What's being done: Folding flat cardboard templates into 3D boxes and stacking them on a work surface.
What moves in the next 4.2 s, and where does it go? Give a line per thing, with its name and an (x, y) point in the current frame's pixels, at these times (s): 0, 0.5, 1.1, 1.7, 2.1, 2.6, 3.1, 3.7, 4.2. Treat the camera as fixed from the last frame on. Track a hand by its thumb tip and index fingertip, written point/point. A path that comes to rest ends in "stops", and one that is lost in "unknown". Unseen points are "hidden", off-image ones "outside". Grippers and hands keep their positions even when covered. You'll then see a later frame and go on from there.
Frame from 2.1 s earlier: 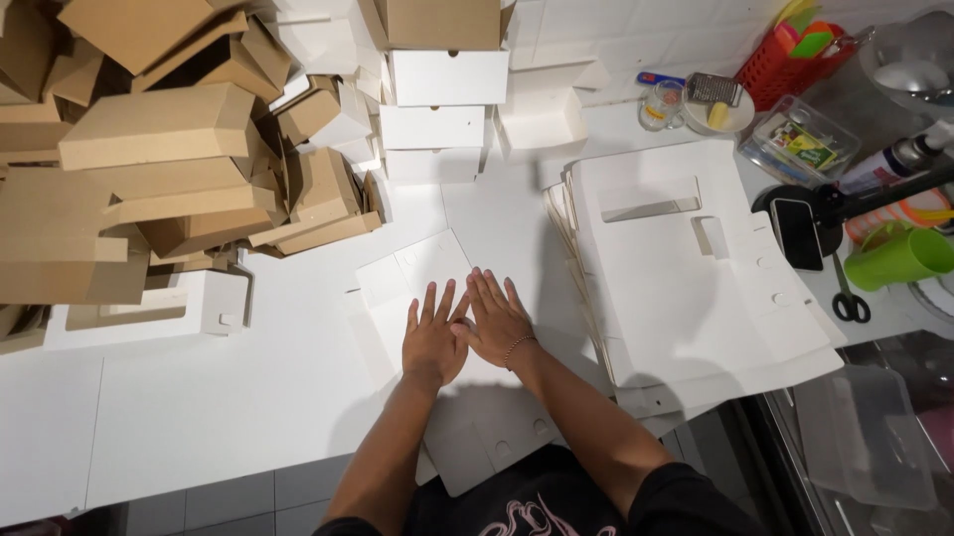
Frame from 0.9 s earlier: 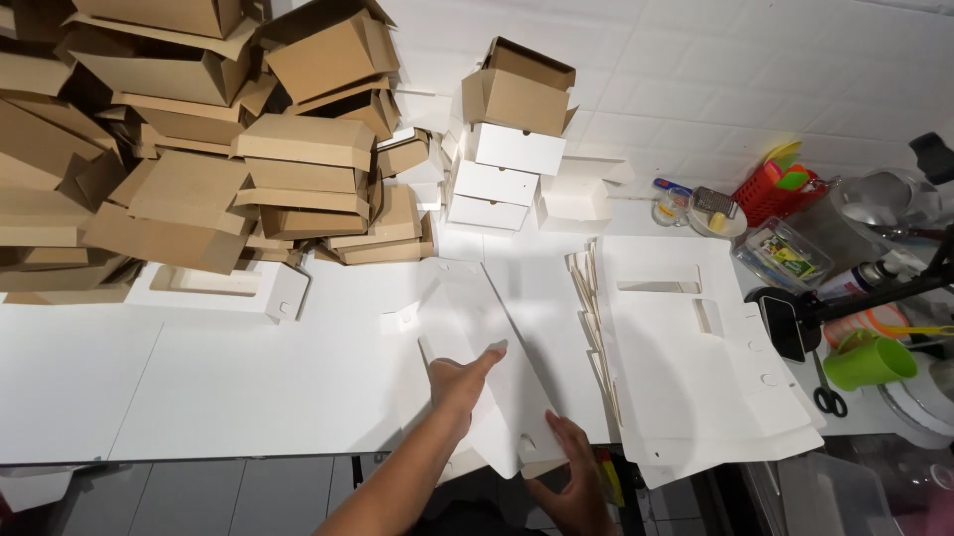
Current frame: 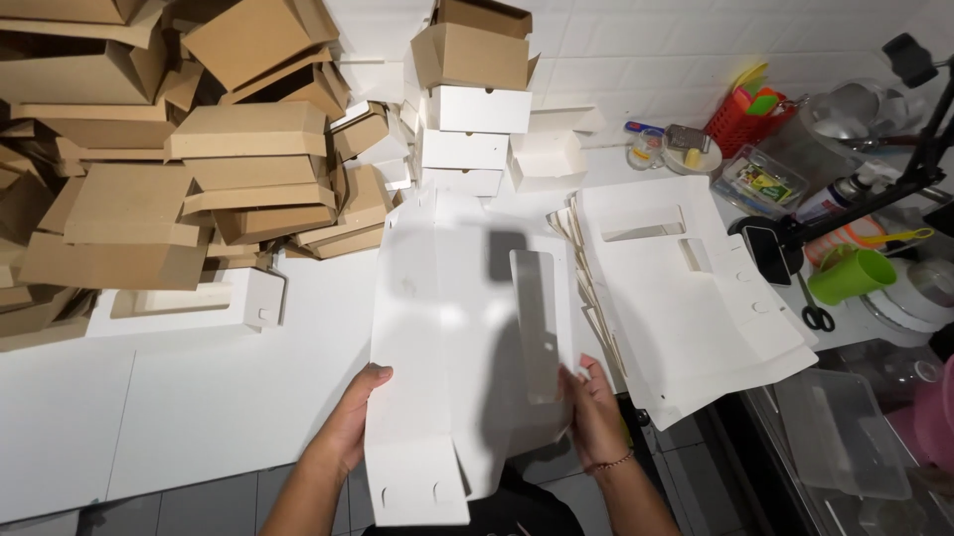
white cardboard window box (folded from a flat template): (470, 350) (470, 355) (485, 323) (472, 321) (474, 307) (467, 300) (475, 322) (484, 369) (458, 363)
left hand: (386, 372)/(394, 373) (402, 396)/(325, 371) (406, 429)/(378, 409) (415, 423)/(410, 437) (430, 397)/(427, 370) (437, 393)/(417, 354) (435, 434)/(424, 428) (498, 439)/(513, 422) (479, 422)/(493, 375)
right hand: (560, 370)/(566, 360) (570, 362)/(602, 340) (551, 440)/(546, 434) (505, 416)/(519, 424) (493, 405)/(509, 376) (462, 396)/(482, 360) (559, 401)/(595, 391) (557, 442)/(571, 412) (519, 374)/(540, 342)

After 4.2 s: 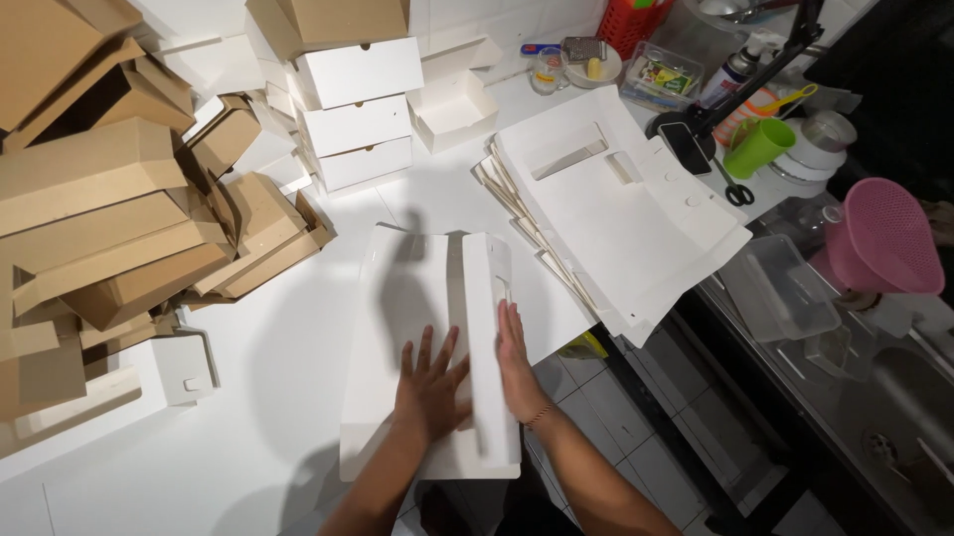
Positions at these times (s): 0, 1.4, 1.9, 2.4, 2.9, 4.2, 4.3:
white cardboard window box (folded from a flat template): (435, 354) (422, 356) (421, 359) (431, 352) (542, 312) (455, 317) (454, 321)
left hand: (477, 403)/(474, 352) (432, 362)/(411, 372) (430, 366)/(406, 376) (451, 353)/(427, 364) (533, 447)/(552, 432) (368, 444)/(368, 433) (355, 461)/(343, 448)
right hand: (502, 346)/(510, 303) (458, 355)/(480, 318) (445, 342)/(475, 291) (515, 292)/(508, 273) (594, 239)/(529, 268) (497, 389)/(498, 394) (491, 398)/(495, 405)

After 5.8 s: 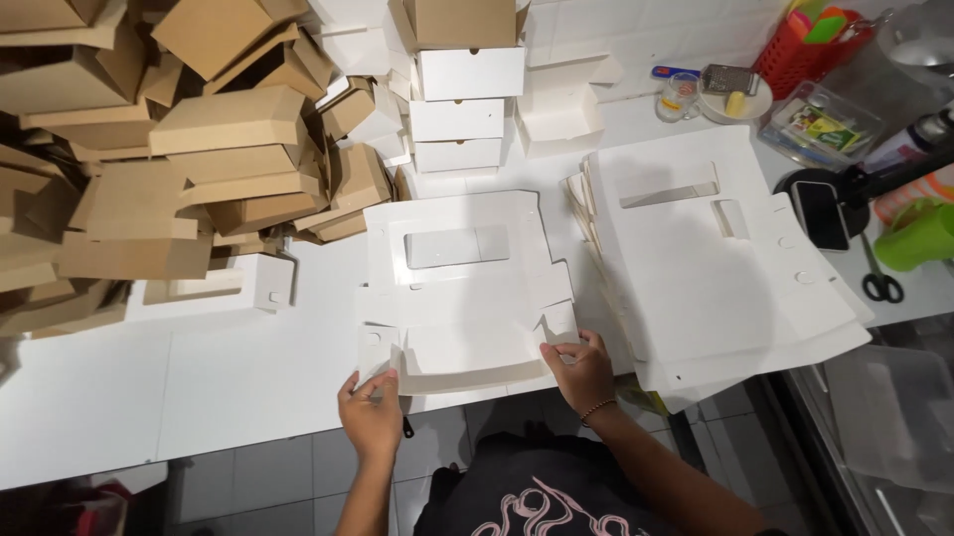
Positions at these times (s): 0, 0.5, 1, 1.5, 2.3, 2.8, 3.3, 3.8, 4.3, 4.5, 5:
white cardboard window box (folded from a flat template): (465, 295) (461, 305) (457, 297) (460, 306) (460, 296) (466, 326) (476, 350) (477, 361) (471, 372) (473, 376) (482, 361)
left hand: (390, 377)/(395, 375) (392, 360)/(367, 364) (396, 356)/(374, 328) (394, 352)/(402, 320) (402, 343)/(406, 299) (404, 363)/(401, 352) (401, 373)/(388, 348) (420, 395)/(387, 348) (417, 418)/(397, 367) (418, 429)/(400, 367) (409, 411)/(412, 367)
right hand: (544, 349)/(549, 352) (545, 350)/(562, 301) (538, 350)/(549, 287) (550, 350)/(529, 303) (540, 330)/(515, 266) (535, 329)/(541, 313) (551, 326)/(566, 311) (547, 361)/(559, 311) (545, 446)/(537, 338) (545, 425)/(535, 342) (535, 404)/(541, 344)

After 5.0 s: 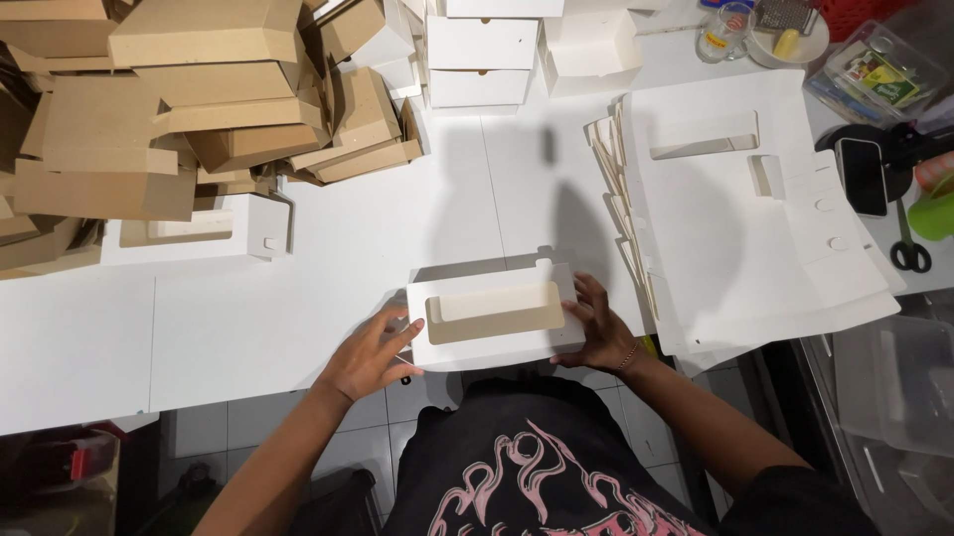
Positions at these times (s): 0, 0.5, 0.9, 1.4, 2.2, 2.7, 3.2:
white cardboard window box (folded from a flat template): (495, 317) (496, 304) (515, 339) (531, 353) (414, 339) (92, 361) (36, 323)
left hand: (417, 367)/(422, 322) (440, 362)/(423, 291) (401, 351)/(427, 317) (436, 377)/(459, 348) (319, 394)/(288, 352) outside outside
right hand: (548, 362)/(560, 302) (557, 329)/(574, 278) (630, 311)/(597, 305) (633, 313)/(598, 307) (524, 322)/(503, 282) (404, 300)/(392, 283) (422, 305)/(411, 302)

